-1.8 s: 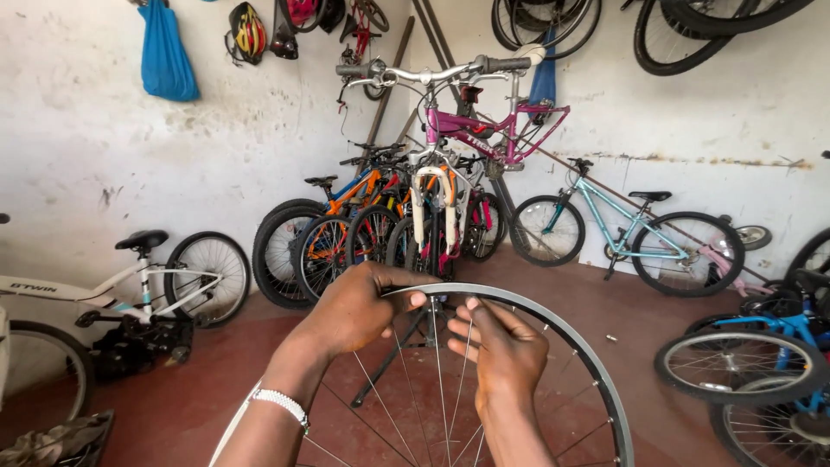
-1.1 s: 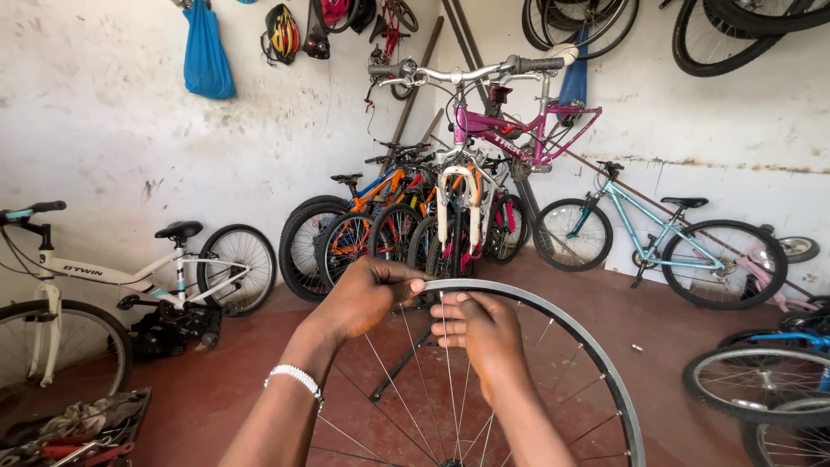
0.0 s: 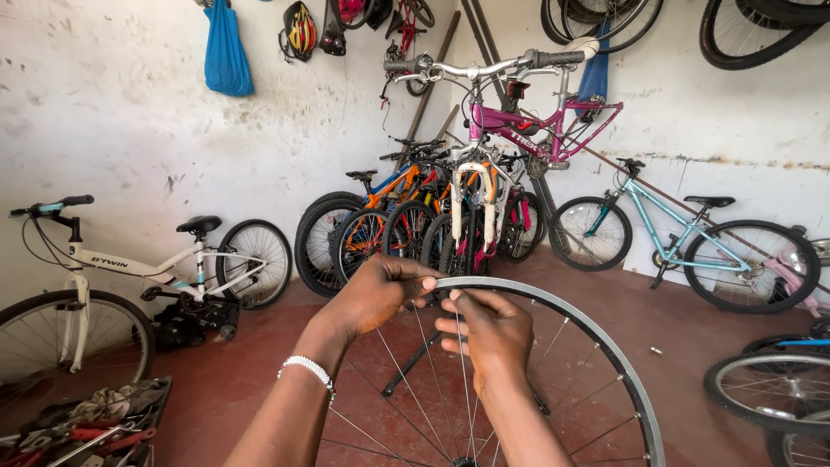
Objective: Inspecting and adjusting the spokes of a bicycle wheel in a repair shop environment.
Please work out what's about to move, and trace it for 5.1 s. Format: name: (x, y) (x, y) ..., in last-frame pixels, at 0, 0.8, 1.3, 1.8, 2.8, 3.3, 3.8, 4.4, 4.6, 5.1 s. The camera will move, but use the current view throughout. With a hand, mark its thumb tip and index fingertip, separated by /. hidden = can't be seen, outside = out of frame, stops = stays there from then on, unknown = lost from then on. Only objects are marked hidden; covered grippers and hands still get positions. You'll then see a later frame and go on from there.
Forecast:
silver-rimmed bicycle wheel without tire: (467, 383) (470, 382) (467, 383) (475, 380) (462, 367) (450, 379) (451, 376) (457, 382) stops
left hand: (431, 286)/(442, 286) (432, 286)/(443, 285) (430, 287)/(444, 282) (438, 269)/(441, 293) (408, 284)/(433, 270) (457, 290)/(479, 284) (457, 294)/(477, 283) (452, 281)/(475, 283) stops
right hand: (458, 296)/(456, 294) (443, 304)/(453, 298) (452, 296)/(443, 295) (442, 323)/(469, 291) (462, 295)/(449, 288) (500, 301)/(497, 298) (498, 300)/(504, 309) (508, 301)/(505, 298) (505, 299)/(512, 301) (504, 301)/(501, 298)

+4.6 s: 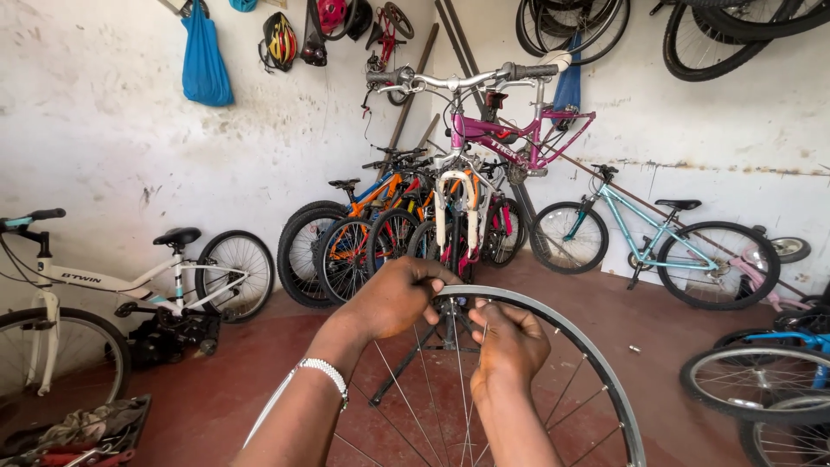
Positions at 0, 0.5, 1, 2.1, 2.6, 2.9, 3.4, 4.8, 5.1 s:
silver-rimmed bicycle wheel without tire: (446, 390) (445, 393) (447, 393) (446, 395) (456, 389) (462, 387) (456, 372) (449, 379) (442, 383)
left hand: (433, 291)/(456, 294) (434, 293)/(456, 295) (435, 294)/(459, 296) (427, 290)/(452, 290) (422, 271)/(442, 272) (432, 270)/(450, 274) (446, 285)/(463, 276) (452, 284)/(458, 287) (444, 286)/(449, 282)
right hand: (490, 307)/(497, 308) (489, 309)/(486, 306) (489, 311)/(485, 304) (454, 303)/(437, 303) (451, 310)/(453, 310) (454, 318)/(473, 300) (442, 329)/(432, 328) (462, 326)/(463, 301) (461, 247)/(457, 243)

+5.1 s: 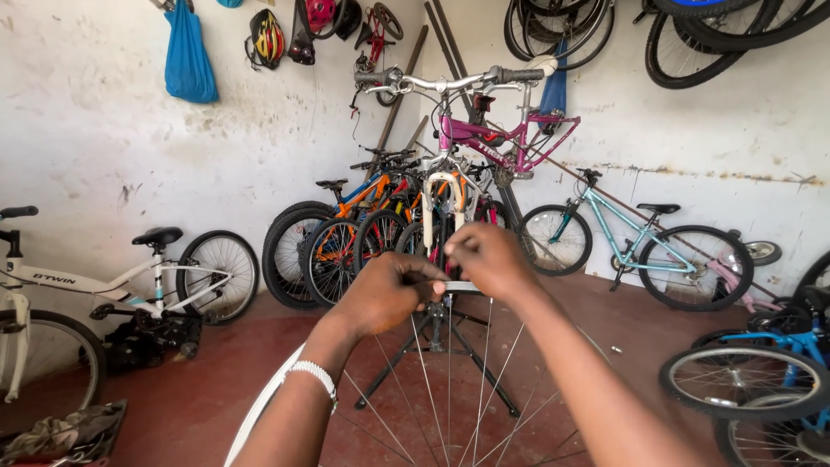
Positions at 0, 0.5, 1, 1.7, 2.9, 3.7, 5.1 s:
left hand: (436, 290)/(441, 286) (451, 333)/(432, 310) (443, 311)/(440, 311) (442, 314)/(443, 314) (443, 314)/(443, 313) (443, 319)/(450, 319) (404, 316)/(410, 312)
right hand: (452, 251)/(449, 247) (430, 284)/(426, 303) (425, 282)/(420, 299) (424, 284)/(424, 303) (425, 283)/(425, 304) (431, 282)/(427, 299) (434, 278)/(433, 297)

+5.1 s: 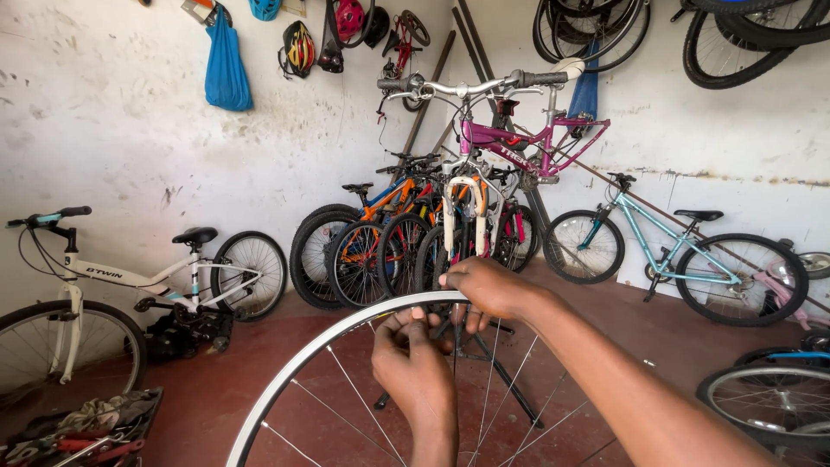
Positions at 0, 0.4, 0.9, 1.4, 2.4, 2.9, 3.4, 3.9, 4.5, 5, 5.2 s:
left hand: (415, 318)/(421, 314) (420, 319)/(421, 314) (420, 319)/(420, 316) (425, 325)/(422, 314) (343, 366)/(343, 368) (416, 317)/(414, 323) (495, 324)/(488, 322) (494, 321)/(492, 316) (465, 314)/(473, 310) (447, 318)/(457, 314) (440, 320)/(461, 316)
right hand: (448, 281)/(448, 300) (450, 281)/(448, 300) (448, 280)/(450, 301) (448, 280)/(448, 299) (440, 275)/(457, 307) (525, 298)/(530, 319) (564, 322)/(555, 353) (563, 319)/(556, 350) (461, 271)/(464, 284) (455, 288)/(467, 306) (453, 288)/(459, 311)

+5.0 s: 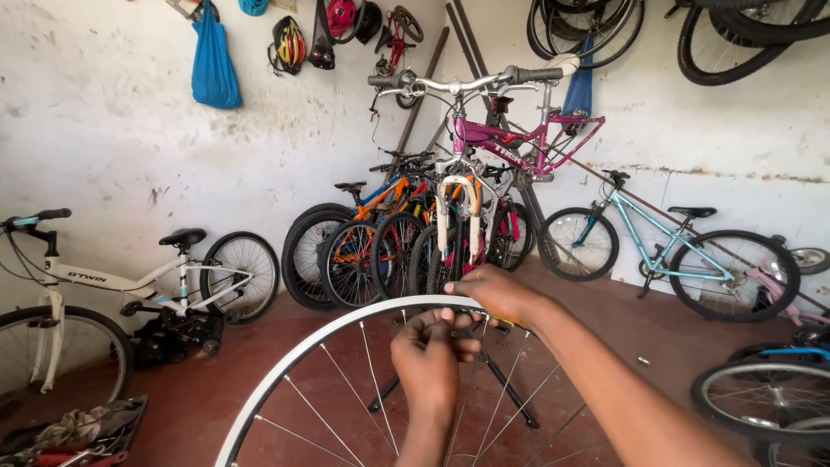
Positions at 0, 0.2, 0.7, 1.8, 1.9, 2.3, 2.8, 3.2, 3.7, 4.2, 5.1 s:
left hand: (443, 320)/(453, 315) (436, 322)/(458, 318) (446, 320)/(459, 313) (454, 323)/(458, 320) (454, 317)/(463, 320) (445, 327)/(455, 317) (415, 321)/(409, 327) (410, 318)/(425, 318) (376, 343)/(360, 341) (393, 319)/(394, 325) (476, 318)/(478, 323)
right hand: (452, 288)/(464, 307) (450, 288)/(456, 312) (457, 283)/(465, 306) (461, 283)/(466, 311) (461, 284)/(465, 311) (461, 285)/(473, 307) (463, 285)/(465, 308) (465, 285)/(465, 306) (465, 285)/(468, 311) (482, 281)/(484, 315) (511, 278)/(516, 304)

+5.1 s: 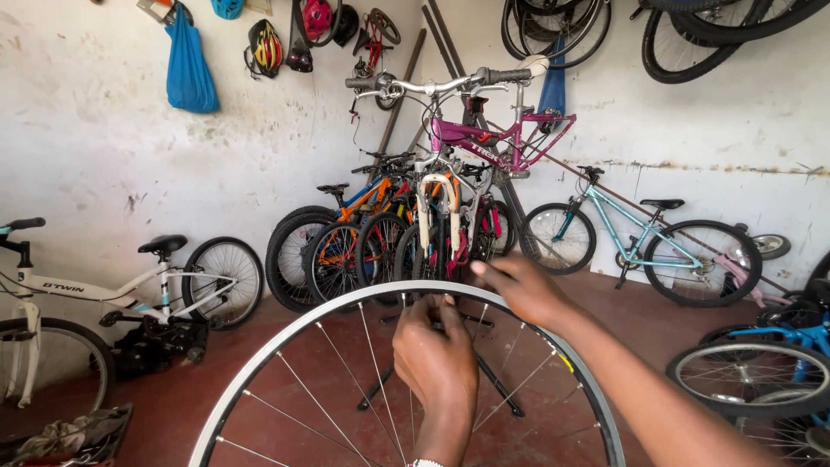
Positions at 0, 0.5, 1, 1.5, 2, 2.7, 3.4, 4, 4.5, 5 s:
left hand: (443, 306)/(446, 311) (449, 312)/(442, 310) (444, 308)/(456, 318) (450, 316)/(454, 312) (454, 318)/(453, 314) (449, 312)/(450, 319) (419, 319)/(399, 312) (405, 314)/(407, 310) (415, 330)/(404, 311) (408, 312)/(407, 312)
right hand: (478, 267)/(485, 292) (424, 278)/(433, 306) (432, 278)/(440, 306) (433, 279)/(448, 305) (433, 278)/(447, 307) (434, 278)/(445, 304) (436, 278)/(445, 314) stops

